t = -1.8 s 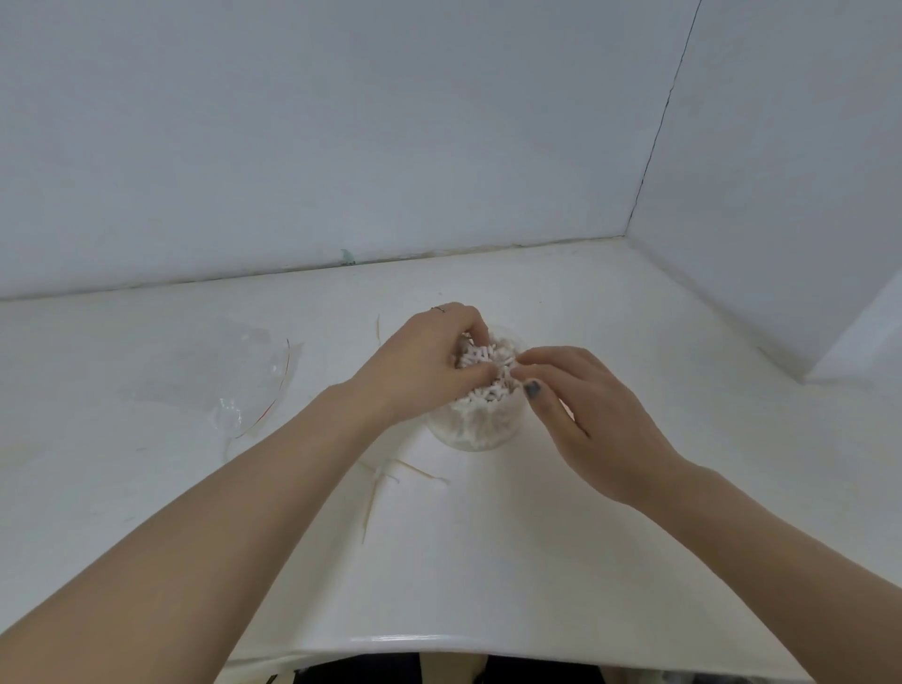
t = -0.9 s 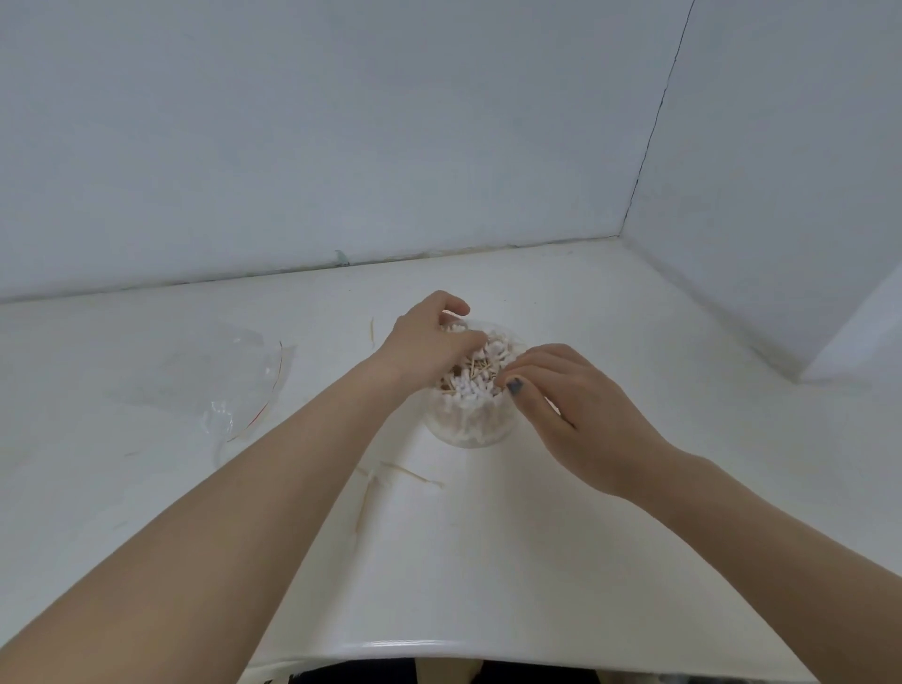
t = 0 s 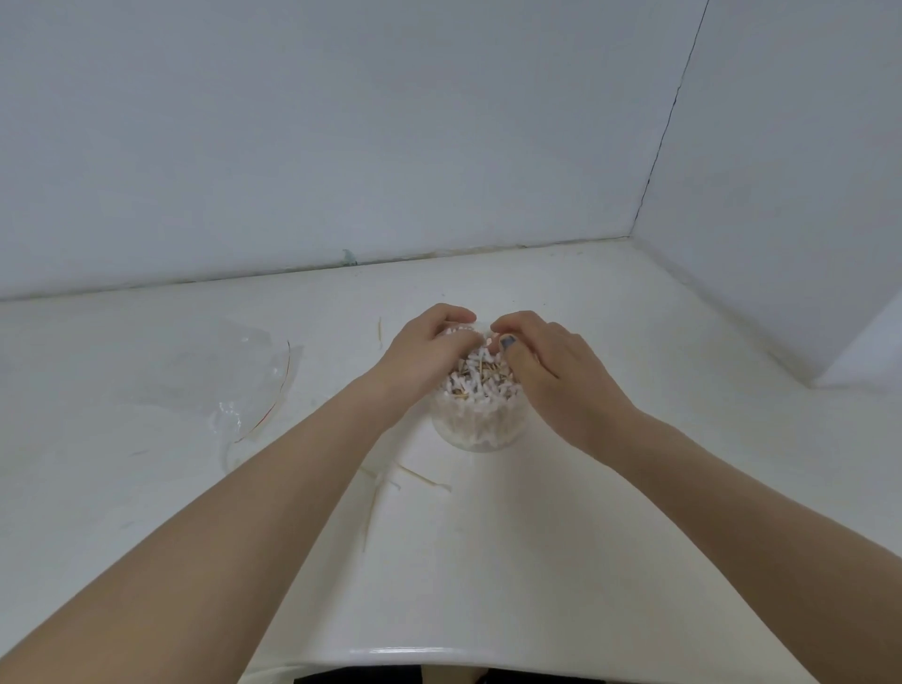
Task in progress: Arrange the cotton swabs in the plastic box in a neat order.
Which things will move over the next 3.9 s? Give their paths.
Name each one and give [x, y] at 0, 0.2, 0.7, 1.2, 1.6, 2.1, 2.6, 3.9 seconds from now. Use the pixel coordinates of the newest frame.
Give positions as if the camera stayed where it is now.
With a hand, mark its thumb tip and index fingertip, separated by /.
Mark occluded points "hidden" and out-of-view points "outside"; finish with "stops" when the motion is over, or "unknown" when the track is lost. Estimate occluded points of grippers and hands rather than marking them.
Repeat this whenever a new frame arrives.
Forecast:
left hand: [480, 334]/[478, 314] [494, 359]/[474, 315] [476, 332]/[461, 342] [461, 331]/[462, 331] [462, 326]/[458, 325] [464, 331]/[464, 326] [479, 319]/[462, 348] [469, 368]/[477, 371]
right hand: [513, 336]/[490, 331] [509, 328]/[490, 353] [492, 303]/[471, 354] [491, 325]/[458, 351] [498, 343]/[464, 349] [513, 353]/[496, 363] [507, 355]/[483, 351] [528, 388]/[511, 339]

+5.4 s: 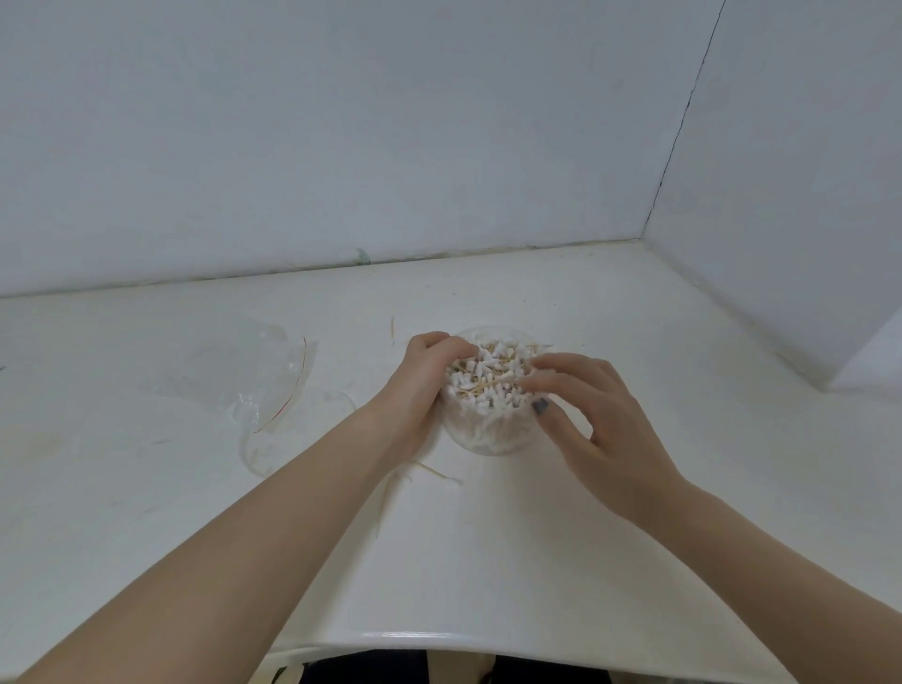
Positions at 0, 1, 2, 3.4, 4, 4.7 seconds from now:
round clear plastic box of cotton swabs: [492, 391] [489, 394] [488, 393] [501, 396] [506, 397] [512, 400]
left hand: [486, 350]/[461, 345] [450, 368]/[454, 345] [454, 368]/[455, 342] [469, 346]/[462, 362] [493, 348]/[472, 372] [549, 353]/[532, 378]
right hand: [541, 400]/[520, 379] [480, 391]/[448, 355] [507, 377]/[488, 373] [546, 372]/[538, 402] [547, 371]/[545, 407] [597, 348]/[562, 352]

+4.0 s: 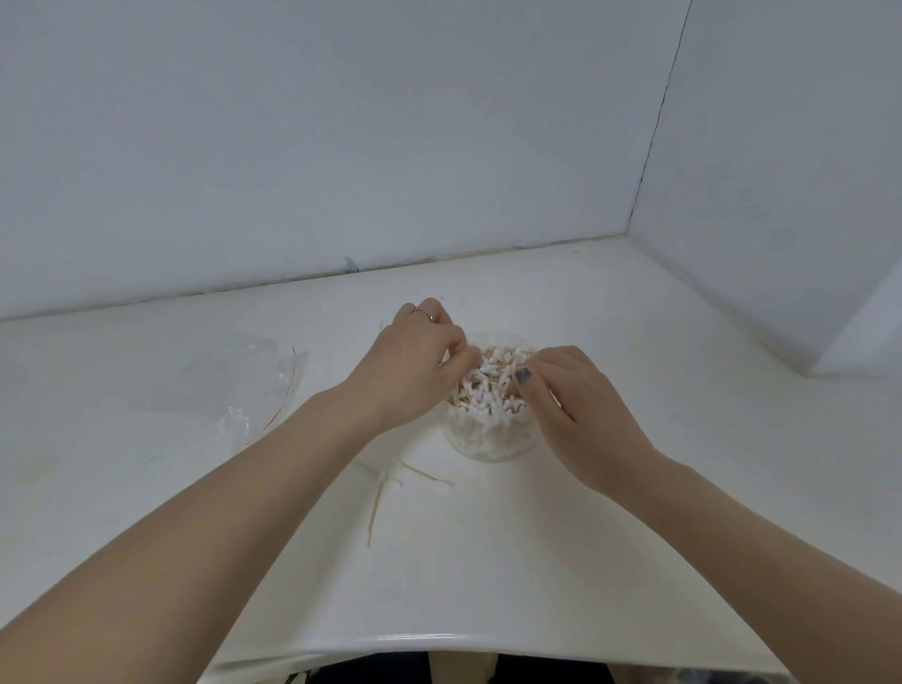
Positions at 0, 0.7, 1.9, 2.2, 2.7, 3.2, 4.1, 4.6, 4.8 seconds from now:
left hand: [477, 350]/[458, 375] [532, 352]/[516, 377] [520, 320]/[491, 339] [540, 334]/[496, 343] [540, 337]/[501, 338] [496, 342]/[501, 359] [504, 347]/[488, 355] [499, 346]/[488, 353] [490, 377]/[492, 340]
right hand: [529, 370]/[531, 405] [577, 345]/[544, 350] [544, 327]/[510, 318] [571, 303]/[526, 305] [566, 301]/[521, 307] [528, 310]/[491, 315] [529, 361]/[494, 348] [529, 376]/[508, 363] [523, 388]/[501, 373]

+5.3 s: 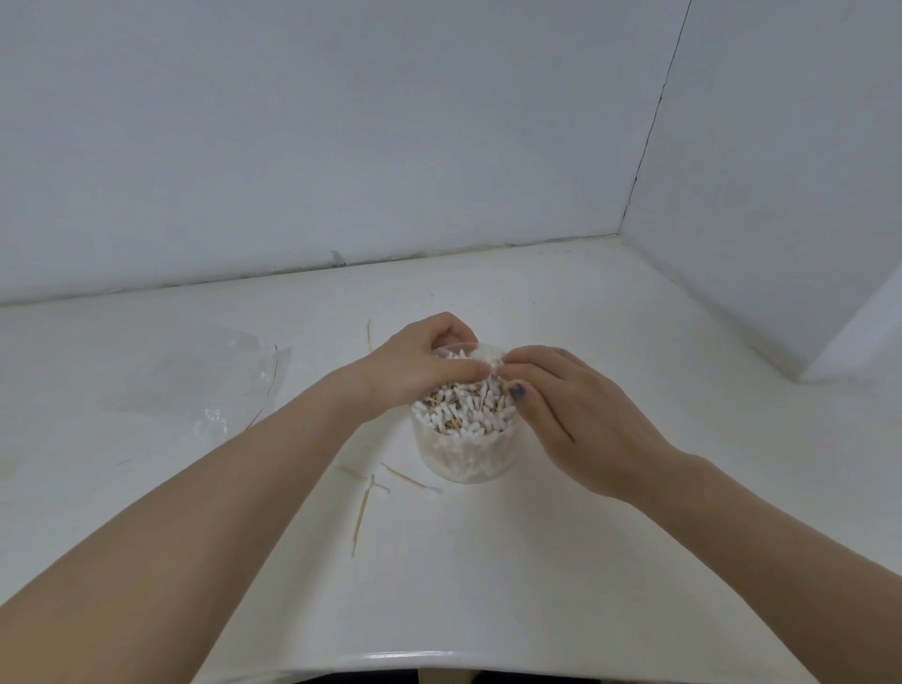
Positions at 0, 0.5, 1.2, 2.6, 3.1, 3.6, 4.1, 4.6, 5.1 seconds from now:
left hand: [490, 366]/[479, 346] [454, 341]/[471, 351] [466, 369]/[464, 360] [445, 345]/[457, 357] [437, 326]/[461, 353] [448, 318]/[464, 345] [462, 325]/[465, 350] [457, 358]/[464, 352] [446, 345]/[457, 358]
right hand: [520, 378]/[495, 374] [514, 375]/[494, 341] [495, 355]/[479, 335] [497, 346]/[465, 351] [486, 322]/[452, 330] [482, 331]/[450, 355] [499, 332]/[472, 320] [493, 357]/[479, 344] [481, 349]/[470, 345]

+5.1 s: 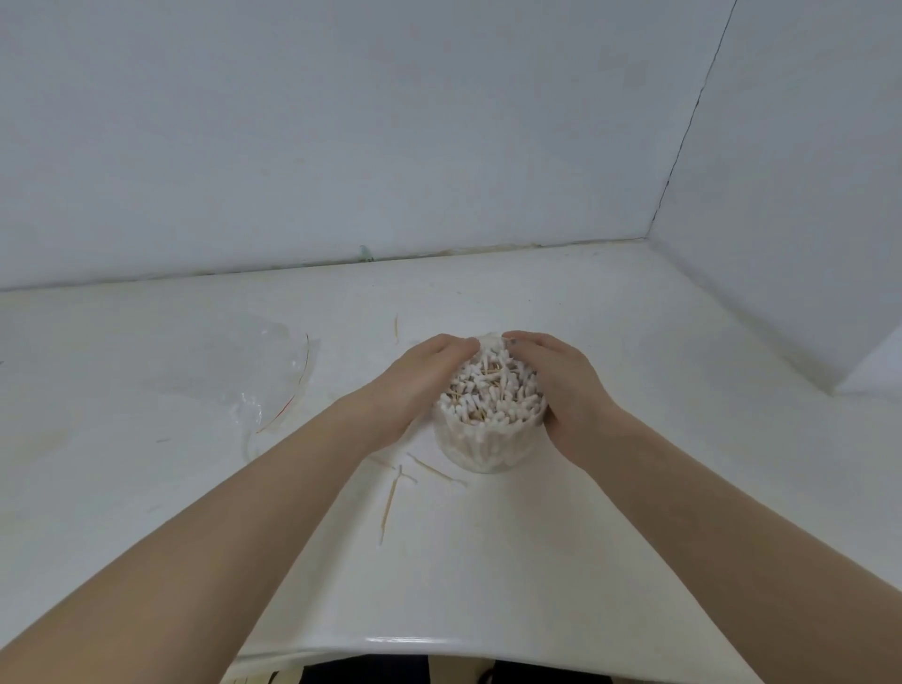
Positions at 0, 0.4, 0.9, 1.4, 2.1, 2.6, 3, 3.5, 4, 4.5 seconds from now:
round clear plastic box of cotton swabs: [490, 403] [487, 404] [487, 404] [486, 403] [482, 403] [483, 395] [486, 390] stops
wooden cotton swab: [435, 470] [435, 470] [435, 470] [435, 470] [435, 470] [435, 470] [435, 470] [435, 470] [435, 470] [419, 457]
left hand: [477, 341]/[487, 355] [501, 346]/[480, 357] [505, 340]/[475, 356] [500, 359]/[477, 356] [486, 379]/[459, 362] [504, 369]/[464, 363] [503, 392]/[458, 362] [516, 398]/[462, 341] [496, 355]/[438, 322] [391, 482]/[405, 460]
right hand: [511, 348]/[499, 343] [507, 345]/[494, 342] [508, 344]/[493, 344] [508, 343]/[497, 355] [507, 360]/[498, 356] [526, 352]/[503, 351] [529, 347]/[505, 349] [533, 349]/[536, 349] [533, 343]/[542, 344] [436, 469]/[418, 455]

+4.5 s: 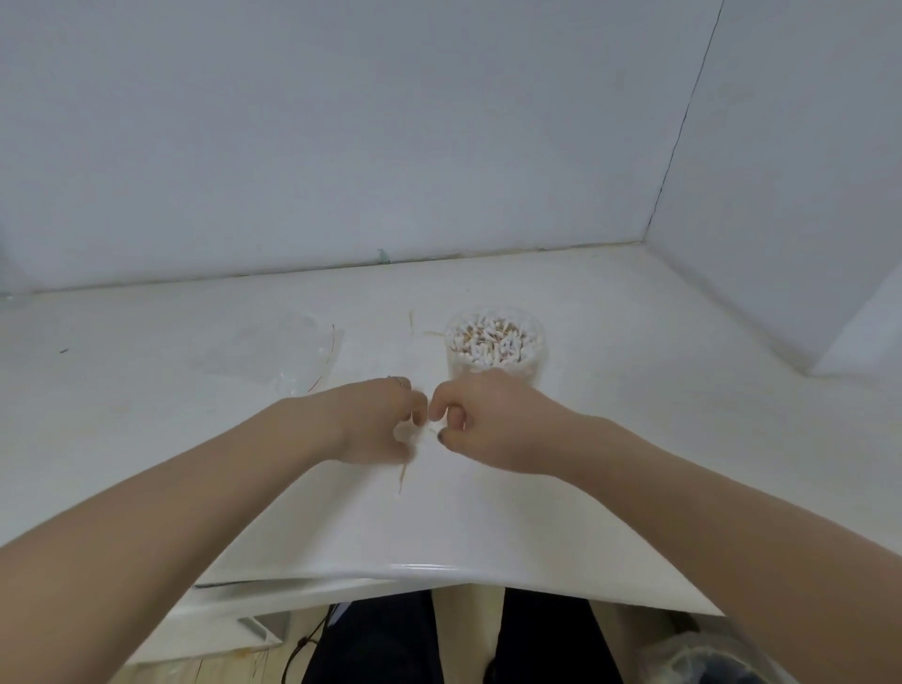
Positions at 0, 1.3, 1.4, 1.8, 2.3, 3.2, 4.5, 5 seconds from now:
wooden cotton swab: [431, 429] [464, 334] [472, 319] [467, 335] [467, 337] hidden hidden hidden
wooden cotton swab: [407, 436] [407, 436] [407, 436] [407, 436] [407, 436] [407, 436] [410, 434] [415, 416]
left hand: [406, 444]/[419, 428] [449, 330]/[455, 350] [455, 319]/[460, 338] [444, 300]/[440, 319] [451, 296]/[460, 323] [459, 301]/[458, 325] [410, 434]/[406, 435] [395, 412]/[392, 420]
right hand: [446, 428]/[431, 418] [480, 317]/[482, 305] [483, 296]/[490, 286] [478, 315]/[470, 311] [480, 311]/[462, 306] [487, 316]/[473, 299] [458, 332]/[461, 322] [409, 448]/[430, 424]

